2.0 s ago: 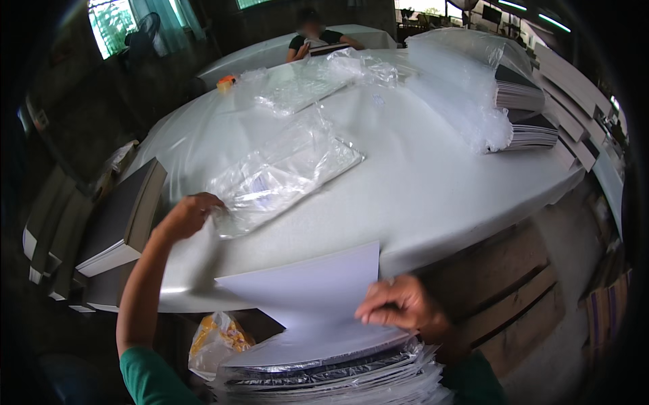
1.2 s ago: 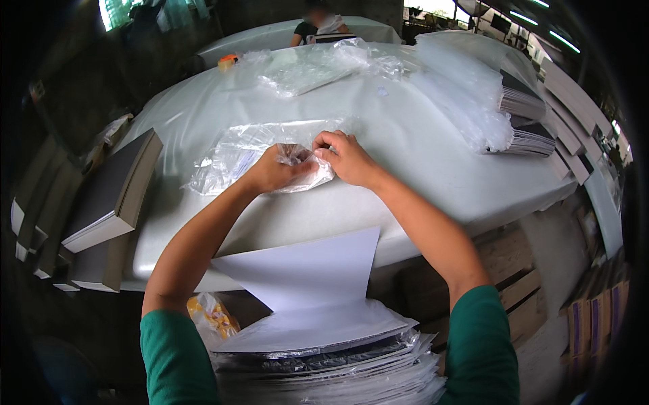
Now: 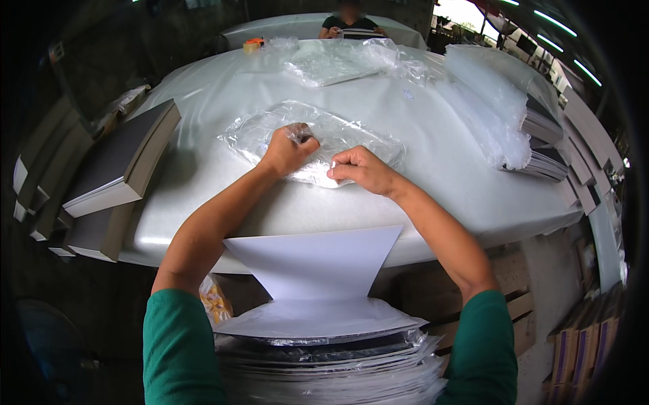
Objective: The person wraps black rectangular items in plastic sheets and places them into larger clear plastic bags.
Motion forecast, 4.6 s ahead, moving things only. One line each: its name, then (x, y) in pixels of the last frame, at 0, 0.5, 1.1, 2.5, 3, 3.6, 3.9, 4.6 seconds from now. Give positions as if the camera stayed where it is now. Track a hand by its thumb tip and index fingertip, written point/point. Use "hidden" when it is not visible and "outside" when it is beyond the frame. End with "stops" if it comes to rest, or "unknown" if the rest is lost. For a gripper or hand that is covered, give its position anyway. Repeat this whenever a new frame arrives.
clear plastic outer wrapper: (309, 137) (296, 133) (283, 135) (293, 103) (213, 35) (243, 142) (169, 216) (196, 311)
bundle of clear plastic bags: (316, 150) (312, 143) (315, 145) (350, 91) (345, 110) (471, 170) (435, 115) (438, 123)
left hand: (312, 141)/(309, 144) (272, 113)/(282, 115) (296, 117)/(304, 132) (289, 139)/(296, 129) (292, 139)/(246, 86) (210, 179)/(219, 154) (157, 242)/(147, 231) (200, 323)/(194, 327)
right hand: (331, 176)/(342, 183) (334, 175)/(345, 176) (332, 161)/(331, 141) (391, 42)/(401, 48) (367, 38)/(383, 35) (531, 44)/(517, 29) (482, 41)/(482, 39) (443, 98)/(449, 93)

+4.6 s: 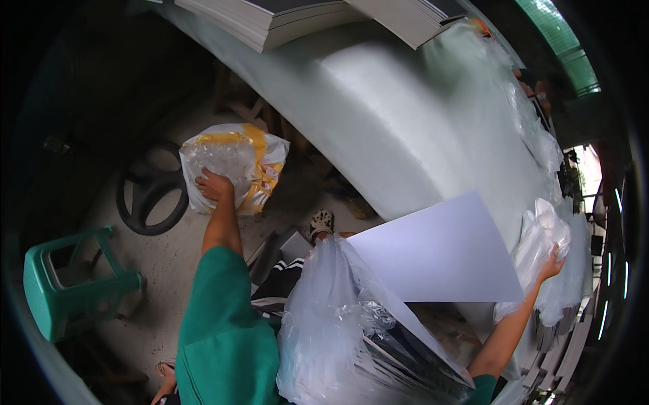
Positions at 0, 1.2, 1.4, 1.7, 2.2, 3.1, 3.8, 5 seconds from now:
bundle of clear plastic bags: (537, 248) (504, 188) (503, 189) (508, 193) (515, 186) (497, 178) (529, 230) (529, 230)
clear plastic bag: hidden hidden hidden hidden hidden hidden (551, 262) (493, 324)
left hand: (216, 176)/(205, 175) (466, 166)/(484, 156) (495, 180)/(503, 168) (475, 178)/(471, 150) (574, 181)/(562, 147) (480, 154)/(478, 131) (589, 244)/(571, 243) (520, 299)/(495, 302)
right hand: (557, 246)/(561, 246) (523, 268)/(525, 260) (516, 270)/(520, 253) (526, 265)/(529, 264) (566, 185)/(555, 174) (506, 229)/(514, 208) (561, 285)/(566, 275) (511, 331)/(502, 329)

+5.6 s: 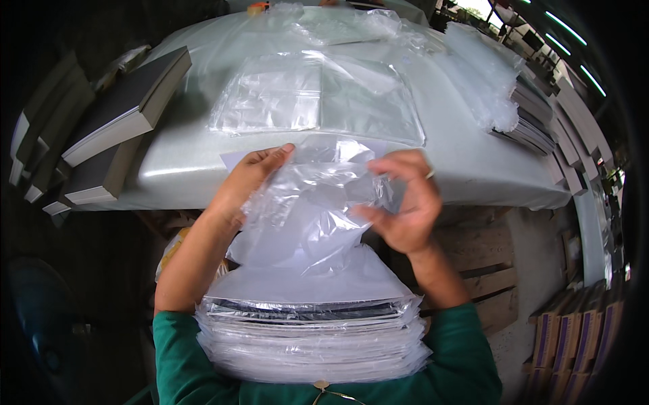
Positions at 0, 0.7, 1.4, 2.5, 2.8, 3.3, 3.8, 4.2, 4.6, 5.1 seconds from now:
clear plastic bag: (309, 208) (309, 210) (324, 213) (332, 222) (338, 217) (335, 204) (336, 224) (332, 234) (330, 238) (329, 240)
left hand: (290, 148)/(297, 165) (290, 176)/(302, 209) (340, 206)/(324, 215) (307, 195)/(308, 196) (297, 196)/(300, 193) (330, 291)/(335, 285) (316, 198)/(317, 203) (312, 203)/(313, 200) (308, 195)/(312, 204) (309, 195)/(310, 206)
right hand: (356, 192)/(371, 162) (360, 177)/(358, 176) (331, 209)/(332, 186) (360, 188)/(351, 189) (374, 178)/(365, 178) (393, 157)/(384, 159) (342, 201)/(335, 193) (349, 201)/(343, 193) (361, 193)/(353, 195) (362, 208)/(370, 216)

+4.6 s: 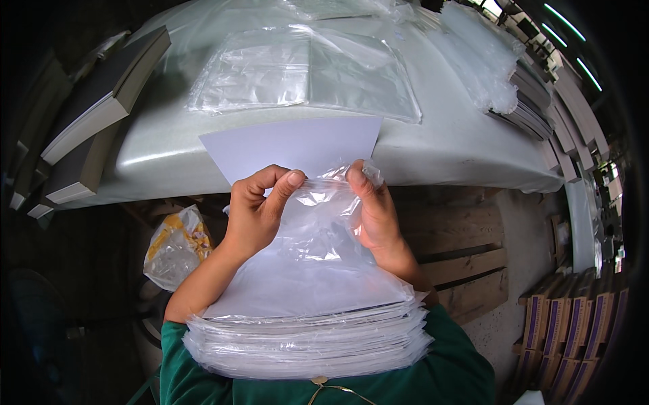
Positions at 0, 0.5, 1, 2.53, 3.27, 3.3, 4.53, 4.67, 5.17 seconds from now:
clear plastic bag: (322, 223) (322, 226) (312, 218) (313, 162) (295, 266) (297, 267) hidden hidden hidden
clear plastic bag: hidden hidden (410, 208) (406, 219) (363, 217) (363, 216) (452, 270) (450, 274) (409, 281)
black and white card sheet: (299, 154) (299, 154) (299, 154) (299, 154) (298, 264) (300, 266) hidden hidden hidden
stack of plastic-wrapped black sheets: (307, 322) (307, 322) (307, 322) (307, 322) (307, 322) (307, 322) (376, 262) (381, 264) (300, 202)
left hand: (297, 177)/(302, 186) (299, 177)/(299, 188) (194, 144)/(219, 164) (201, 147)/(211, 147) (260, 229)/(260, 229) (260, 227)/(260, 227) (167, 265)/(170, 177) (187, 281)/(191, 174) (269, 264)/(266, 244)
right hand: (356, 173)/(347, 176) (358, 190)/(366, 198) (397, 206)/(401, 205) (399, 145)/(395, 119) (354, 216)/(351, 214) (354, 215)/(351, 214) (379, 273)/(397, 208) (372, 279)/(386, 214) (346, 277)/(367, 234)

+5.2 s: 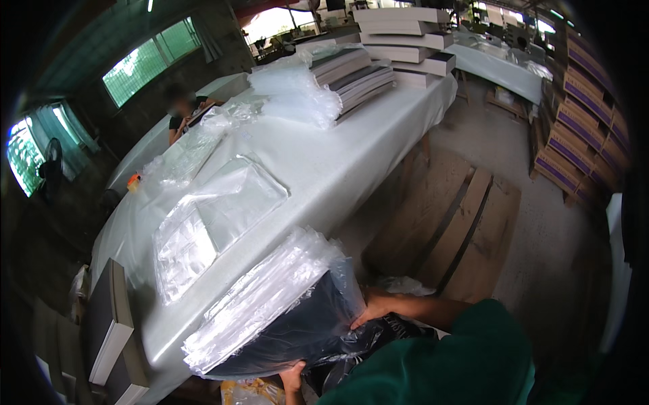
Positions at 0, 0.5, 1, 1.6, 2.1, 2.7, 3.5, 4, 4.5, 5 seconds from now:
clear plastic bag: (406, 287) (419, 282) (435, 275) hidden hidden (407, 183) (395, 111) (392, 119) (393, 136) (419, 232)
stack of plastic-wrapped black sheets: (279, 309) (267, 274) (263, 248) (271, 261) (267, 258) (287, 103) (320, 48) (323, 60) (304, 62) (304, 62)
left hand: (304, 363)/(292, 352) (297, 348)/(292, 346) (296, 356)/(286, 351) (292, 356)/(280, 354) (273, 324)/(267, 318) (243, 161)/(237, 153) (297, 39)/(305, 42) (303, 45)/(305, 65) (211, 234)/(200, 230) (307, 378)/(288, 383)
right hand: (357, 327)/(344, 288) (352, 318)/(349, 292) (371, 316)/(361, 277) (364, 319)/(354, 296) (363, 312)/(354, 291) (392, 99)/(375, 104) (355, 24)/(359, 34) (358, 33)/(361, 47) (357, 84)/(364, 79) (384, 257)/(384, 252)

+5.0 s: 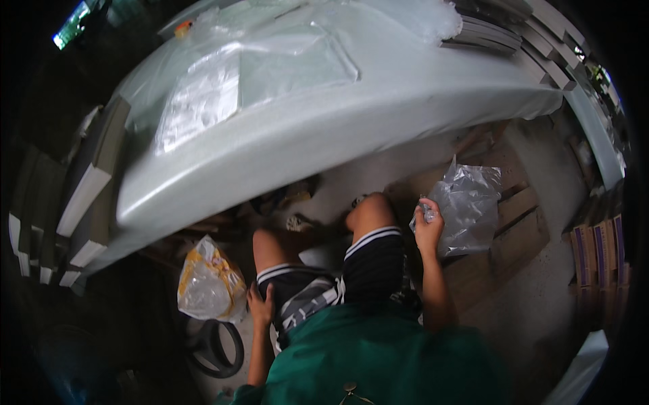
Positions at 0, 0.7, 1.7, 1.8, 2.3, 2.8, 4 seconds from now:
clear plastic bag: (467, 208) (391, 216) (398, 220) (383, 232) (220, 190) (212, 181) hidden
thick stack of black sheets: (94, 164) (94, 164) (103, 178) (105, 175) (105, 178) (109, 176) (315, 155)
left hand: (273, 284)/(252, 279) (245, 227)/(224, 219) (85, 210)/(101, 206) (86, 215)/(102, 211) (81, 217)/(98, 206) (76, 229)/(90, 216) (277, 240)/(270, 215)
right hand: (420, 207)/(423, 201) (381, 216)/(384, 213) (342, 214)/(344, 216) (307, 212)/(308, 213) (147, 101)/(156, 99) (121, 116)/(132, 129) (338, 229)/(332, 192)

